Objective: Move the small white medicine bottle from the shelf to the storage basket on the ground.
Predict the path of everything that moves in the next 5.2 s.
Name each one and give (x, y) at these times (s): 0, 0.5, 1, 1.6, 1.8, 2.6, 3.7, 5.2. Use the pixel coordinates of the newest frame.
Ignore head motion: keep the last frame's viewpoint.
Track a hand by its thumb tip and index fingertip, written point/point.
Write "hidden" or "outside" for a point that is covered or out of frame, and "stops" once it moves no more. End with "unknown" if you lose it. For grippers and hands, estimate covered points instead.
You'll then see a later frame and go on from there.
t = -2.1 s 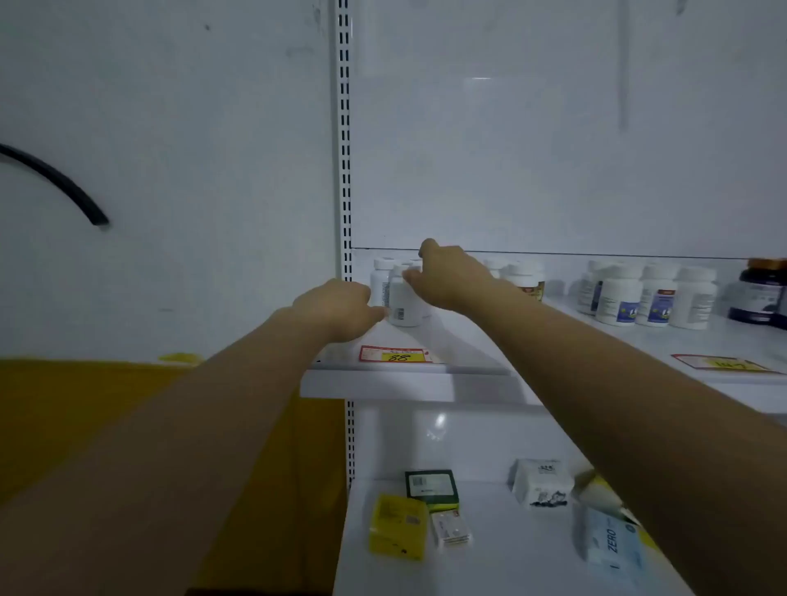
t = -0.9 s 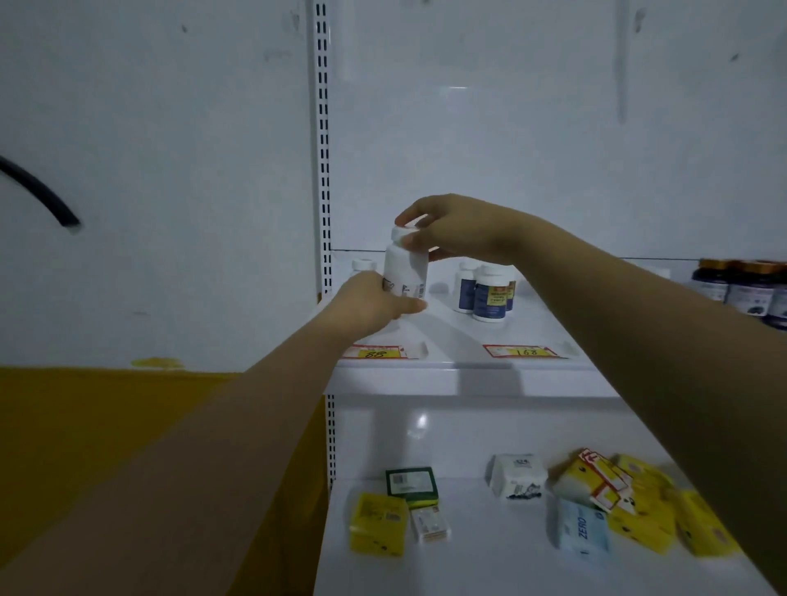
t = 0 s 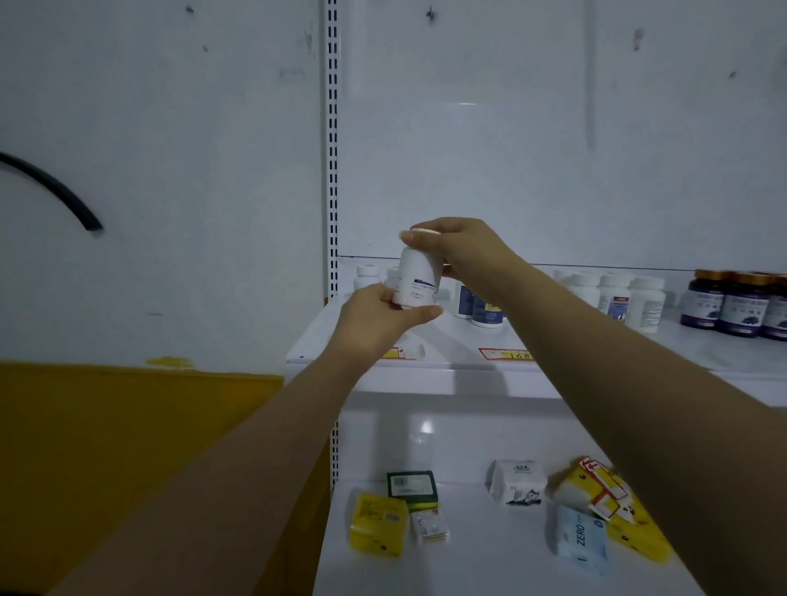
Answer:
small white medicine bottle: (418, 270) (416, 268) (412, 271) (256, 300) (170, 347) (13, 436) (145, 571) outside
left hand: (439, 302)/(419, 298) (442, 305)/(423, 298) (432, 306)/(412, 296) (250, 337)/(217, 331) (152, 383)/(104, 385) outside outside outside
right hand: (403, 231)/(409, 227) (413, 226)/(411, 233) (407, 228)/(405, 236) (227, 277)/(249, 252) (133, 331)/(166, 295) outside/(22, 402) (139, 573)/(140, 562) (115, 594)/(123, 584)

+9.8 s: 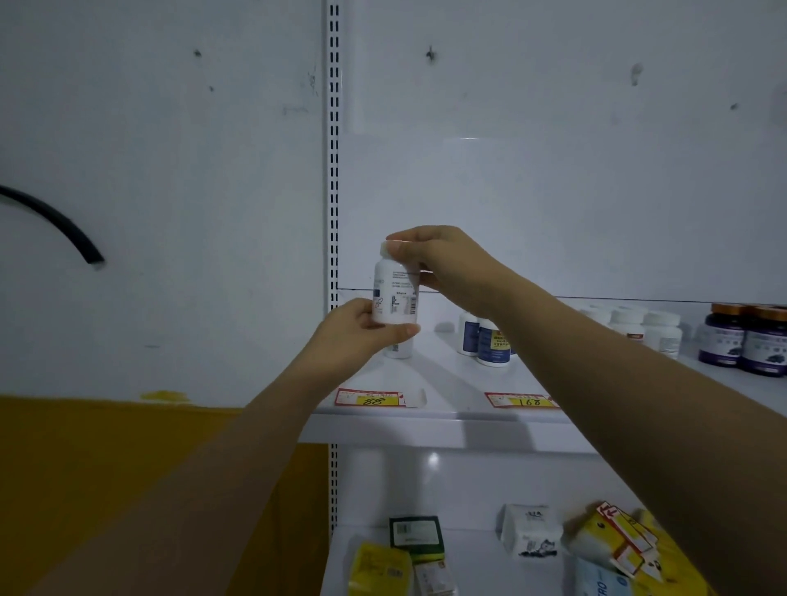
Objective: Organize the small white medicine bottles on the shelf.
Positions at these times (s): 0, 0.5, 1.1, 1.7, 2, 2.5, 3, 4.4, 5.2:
small white medicine bottle: (396, 285) (403, 293) (401, 286) (404, 287) (395, 288) (404, 291) (401, 288) (413, 278) (359, 295)
left hand: (415, 324)/(395, 302) (424, 326)/(410, 309) (420, 319)/(402, 307) (417, 318)/(400, 303) (413, 318)/(392, 305) (418, 324)/(404, 305) (418, 323)/(407, 307) (415, 281)/(418, 303) (345, 371)/(346, 352)
right hand: (386, 250)/(384, 245) (393, 251)/(388, 242) (390, 248)/(397, 240) (390, 248)/(399, 243) (381, 252)/(391, 254) (388, 247)/(393, 257) (392, 252)/(402, 246) (398, 247)/(417, 260) (355, 279)/(349, 261)

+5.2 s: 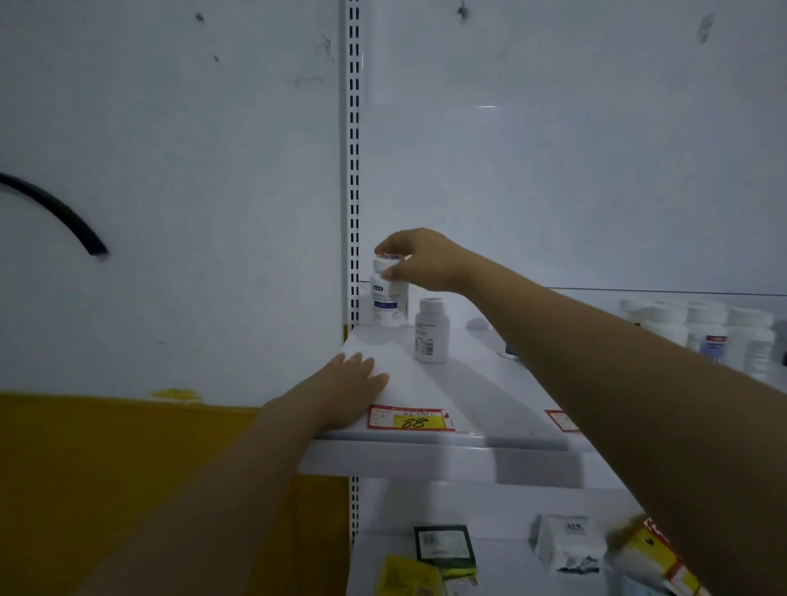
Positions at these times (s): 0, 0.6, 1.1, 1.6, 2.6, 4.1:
small white medicine bottle: (390, 291) (388, 327) stops
small white medicine bottle: (432, 331) (432, 331) (431, 331) (447, 261) (491, 263) (499, 265)
left hand: (373, 379)/(373, 356) (374, 399)/(384, 369) (372, 388)/(379, 364) (464, 298)/(439, 277) (500, 311)/(476, 282) (519, 317)/(493, 292)
right hand: (384, 273)/(376, 251) (387, 311)/(372, 284) (422, 300)/(429, 293) (449, 229)/(439, 217) (475, 210)/(462, 211) (486, 219)/(472, 210)

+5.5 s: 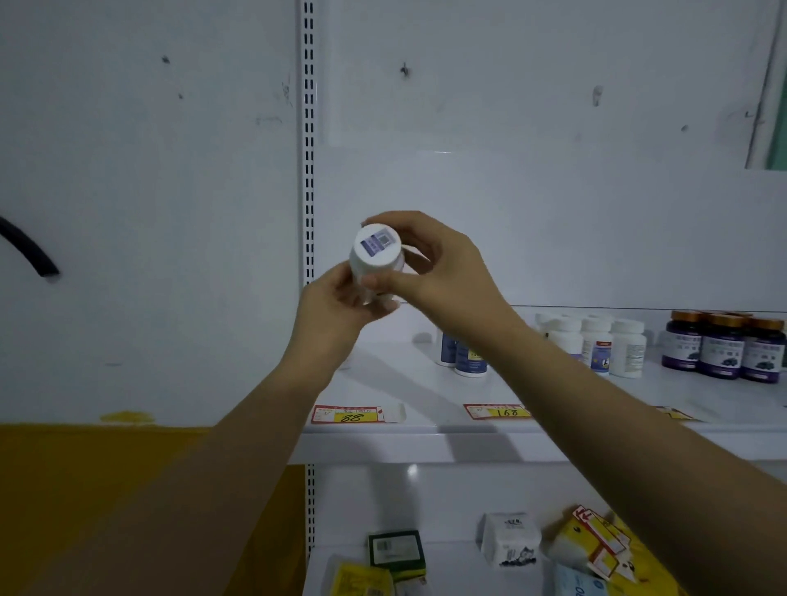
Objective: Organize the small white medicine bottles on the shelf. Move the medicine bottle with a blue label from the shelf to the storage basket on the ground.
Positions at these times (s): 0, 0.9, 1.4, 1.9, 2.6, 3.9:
small white medicine bottle: (376, 261) (404, 288) (384, 301) (367, 342) stops
white medicine bottle with blue label: (470, 360) (470, 360) (470, 360) (470, 360) (470, 360) (495, 345)
left hand: (391, 301)/(380, 264) (422, 313)/(395, 317) (319, 358)/(306, 344) (323, 394)/(329, 372) (336, 380)/(331, 376) (471, 367)/(440, 360)
right hand: (366, 277)/(370, 227) (397, 268)/(403, 274) (376, 277)/(382, 259) (354, 322)/(372, 309) (418, 294)/(420, 283) (476, 315)/(469, 301)

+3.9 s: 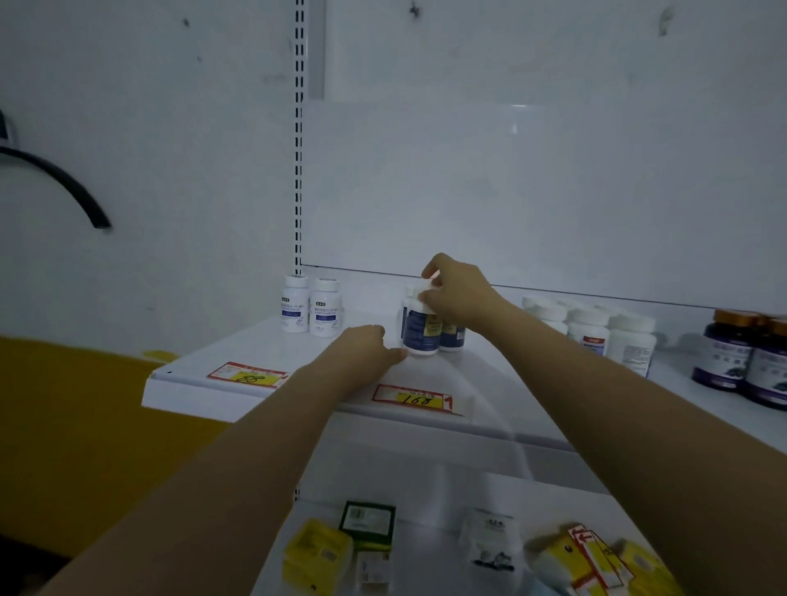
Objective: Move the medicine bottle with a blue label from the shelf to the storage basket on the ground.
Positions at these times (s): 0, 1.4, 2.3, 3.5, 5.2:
white medicine bottle with blue label: (422, 323) (429, 276) outside outside outside
left hand: (404, 346)/(383, 335) (452, 308)/(430, 286) outside outside outside
right hand: (425, 290)/(425, 273) (408, 234)/(428, 248) outside outside/(14, 367) outside

